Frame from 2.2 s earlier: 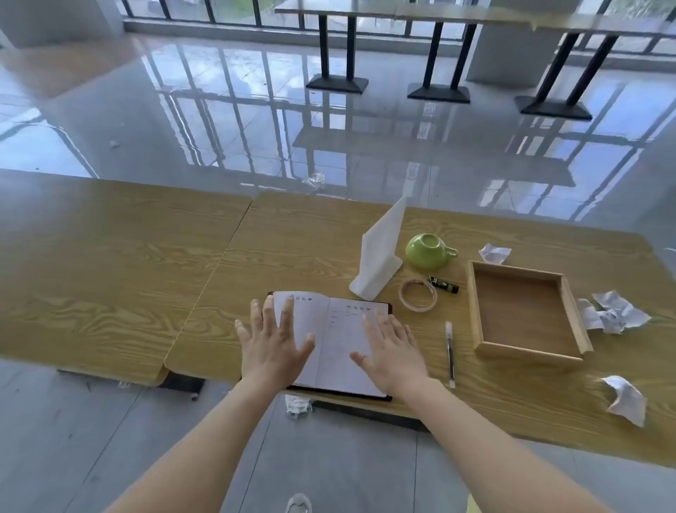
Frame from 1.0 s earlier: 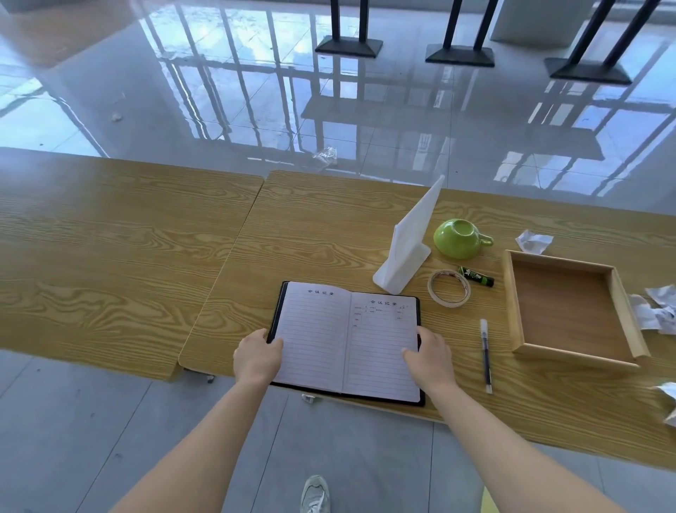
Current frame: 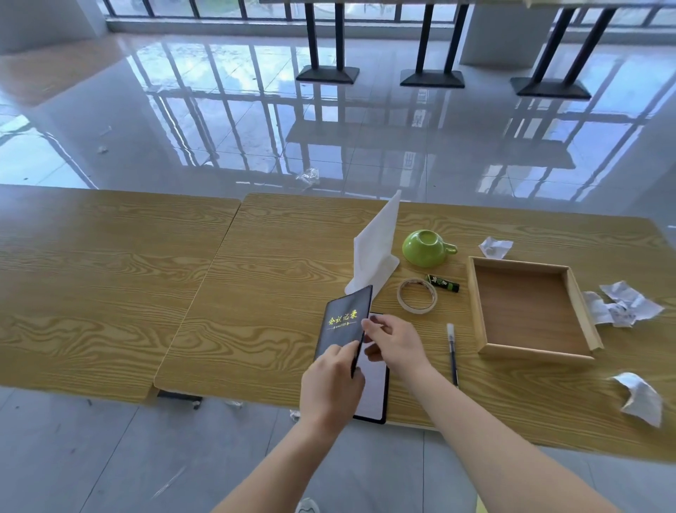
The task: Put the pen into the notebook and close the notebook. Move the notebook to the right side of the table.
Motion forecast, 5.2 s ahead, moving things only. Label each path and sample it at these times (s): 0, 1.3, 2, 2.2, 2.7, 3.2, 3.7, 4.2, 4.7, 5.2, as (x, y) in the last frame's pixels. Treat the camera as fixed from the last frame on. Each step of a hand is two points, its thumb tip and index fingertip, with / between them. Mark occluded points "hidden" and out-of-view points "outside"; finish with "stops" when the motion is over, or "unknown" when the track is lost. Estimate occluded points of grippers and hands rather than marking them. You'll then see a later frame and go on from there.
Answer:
black notebook: (351, 354) (354, 357) (356, 356) (358, 357) (339, 355) (336, 354) (352, 355) (353, 356) (354, 358) (360, 363)
pen with clear cap: (452, 353) (452, 353) (448, 351) (425, 350) (342, 352) hidden hidden hidden hidden hidden
left hand: (351, 365)/(358, 350) (403, 379)/(368, 344) (375, 360)/(369, 366) (356, 351)/(361, 348) (304, 342)/(317, 340) (302, 346)/(311, 347) (366, 358)/(358, 340) (371, 386)/(373, 357) (344, 371)/(319, 339) (353, 373)/(335, 355)
right hand: (364, 320)/(364, 326) (461, 362)/(473, 356) (448, 367)/(450, 366) (427, 366)/(426, 362) (347, 365)/(343, 369) (343, 366)/(331, 356) (397, 361)/(391, 363) (379, 354)/(387, 361) (379, 357)/(393, 353) (383, 365)/(387, 366)

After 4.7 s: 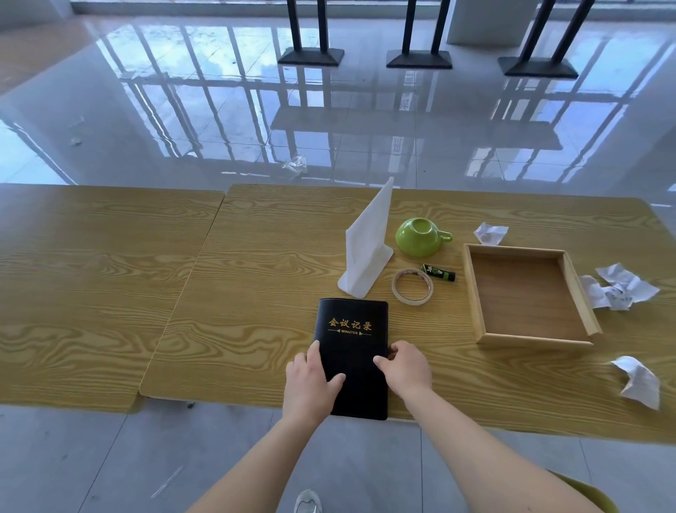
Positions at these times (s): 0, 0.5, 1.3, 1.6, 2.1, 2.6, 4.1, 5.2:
black notebook: (351, 355) (357, 361) (451, 370) (503, 360) (531, 305) (567, 279) (661, 265) (651, 259)
left hand: (341, 370)/(313, 338) (350, 373)/(330, 354) (442, 379)/(432, 363) (495, 370)/(488, 354) (514, 308)/(498, 279) (542, 279)/(533, 259) (653, 264)/(634, 252) (662, 279)/(649, 242)
right hand: (376, 354)/(390, 348) (381, 362)/(384, 363) (480, 377)/(482, 373) (535, 369)/(538, 368) (563, 318)/(572, 314) (597, 293)/(605, 291) outside outside

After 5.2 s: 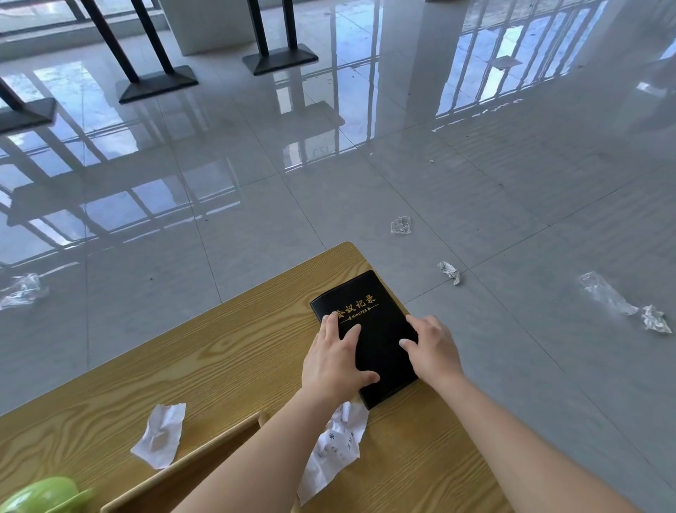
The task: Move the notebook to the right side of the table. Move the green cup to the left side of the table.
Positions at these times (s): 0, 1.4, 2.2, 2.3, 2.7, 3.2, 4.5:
green cup: (44, 499) (44, 499) (44, 499) (44, 499) (53, 507) (49, 509) outside
left hand: (379, 373)/(356, 320) (237, 456)/(209, 398) outside outside outside outside outside
right hand: (404, 338)/(410, 313) (328, 387)/(332, 345) outside outside outside/(68, 491) (46, 500)/(55, 508) outside

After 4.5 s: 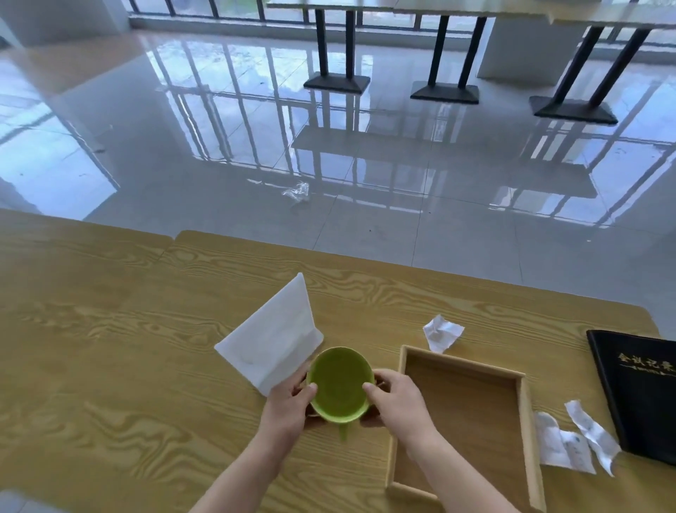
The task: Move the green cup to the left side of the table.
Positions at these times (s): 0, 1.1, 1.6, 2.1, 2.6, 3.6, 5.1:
green cup: (341, 385) (240, 430) (232, 433) (196, 411) (121, 371) (101, 357) (82, 353)
left hand: (313, 385)/(328, 368) (212, 429)/(221, 413) (130, 443)/(126, 414) (92, 414)/(92, 380) (84, 413)/(89, 384) (70, 414)/(72, 397) (77, 414)/(73, 397)
right hand: (364, 384)/(358, 376) (266, 431)/(268, 432) (225, 485)/(242, 498) (192, 464)/(194, 470) (116, 413)/(122, 416) (126, 351)/(137, 342) (115, 352)/(130, 343)

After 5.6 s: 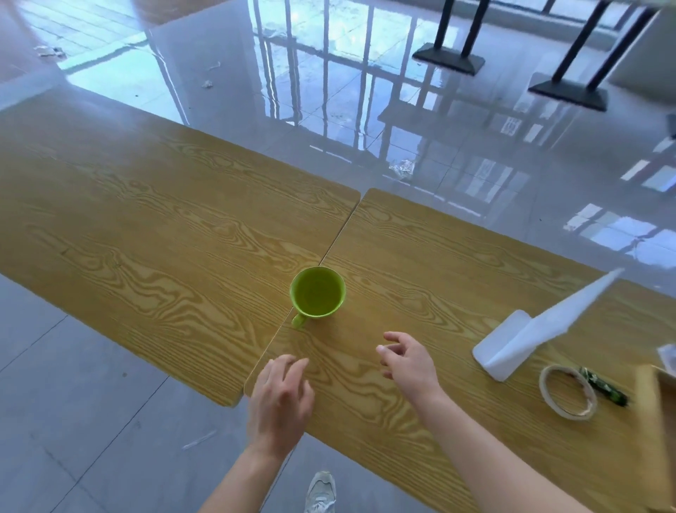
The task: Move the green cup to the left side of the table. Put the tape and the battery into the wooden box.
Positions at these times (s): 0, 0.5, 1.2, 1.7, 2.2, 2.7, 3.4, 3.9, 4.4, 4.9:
white sign stand: (537, 330) (537, 330) (529, 322) (535, 339) (527, 330) (473, 302) (424, 256) (420, 234) (415, 219) (409, 215)
shallow wooden box: (660, 450) (660, 450) (660, 450) (646, 454) (597, 431) (558, 389) (513, 339) (505, 320) (494, 297) (485, 288)
roll of tape: (567, 392) (567, 392) (567, 392) (567, 392) (533, 381) (490, 351) (442, 305) (434, 286) (426, 274) (411, 274)
black and green battery: (603, 386) (603, 386) (603, 386) (589, 377) (558, 348) (509, 318) (459, 278) (452, 261) (443, 250) (428, 245)
left hand: (302, 389)/(302, 367) (408, 397)/(421, 371) (573, 331)/(551, 301) (586, 360)/(582, 327) (568, 345)/(588, 331) (495, 310)/(517, 294) (433, 249)/(448, 234) (422, 220)/(443, 216) (416, 201)/(425, 207) (401, 194)/(414, 193)
right hand: (380, 346)/(382, 334) (506, 404)/(507, 392) (663, 449)/outside (629, 452)/(624, 443) (571, 423)/(571, 412) (524, 386)/(521, 377) (469, 333)/(469, 325) (458, 307)/(458, 300) (449, 286)/(450, 280) (435, 269)/(442, 268)

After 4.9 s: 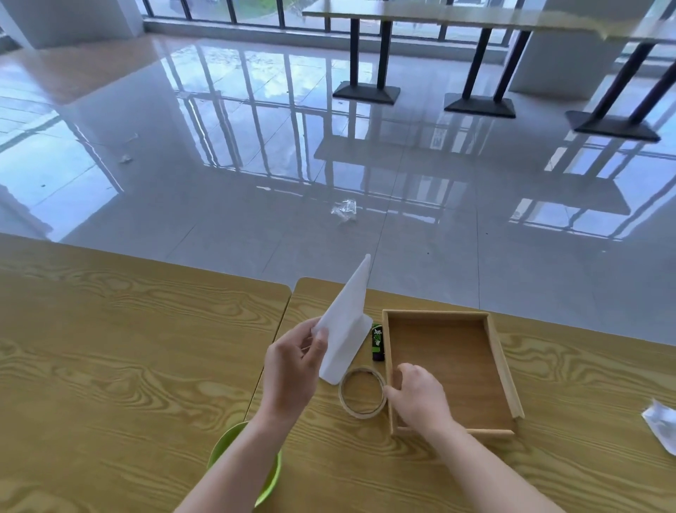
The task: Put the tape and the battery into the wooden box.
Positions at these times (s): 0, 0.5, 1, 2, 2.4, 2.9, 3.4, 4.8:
white sign stand: (344, 322) (337, 320) (303, 303) (294, 303) stops
roll of tape: (362, 392) (362, 392) (362, 392) (362, 392) (362, 392) (365, 391) (359, 381) (435, 354)
black and green battery: (377, 343) (377, 343) (377, 343) (377, 343) (377, 343) (375, 353) (375, 320) (402, 350)
left hand: (320, 328)/(335, 323) (314, 334)/(314, 315) (288, 323)/(280, 305) (279, 312)/(262, 295) (365, 402)/(337, 347) (376, 420)/(351, 350) (370, 398)/(348, 347) (414, 355)/(376, 328)
right hand: (388, 382)/(395, 374) (345, 291)/(342, 261) (308, 257)/(296, 252) (298, 237)/(309, 239) (363, 341)/(364, 321) (376, 348)/(373, 330) (371, 332)/(374, 308) (450, 352)/(454, 342)

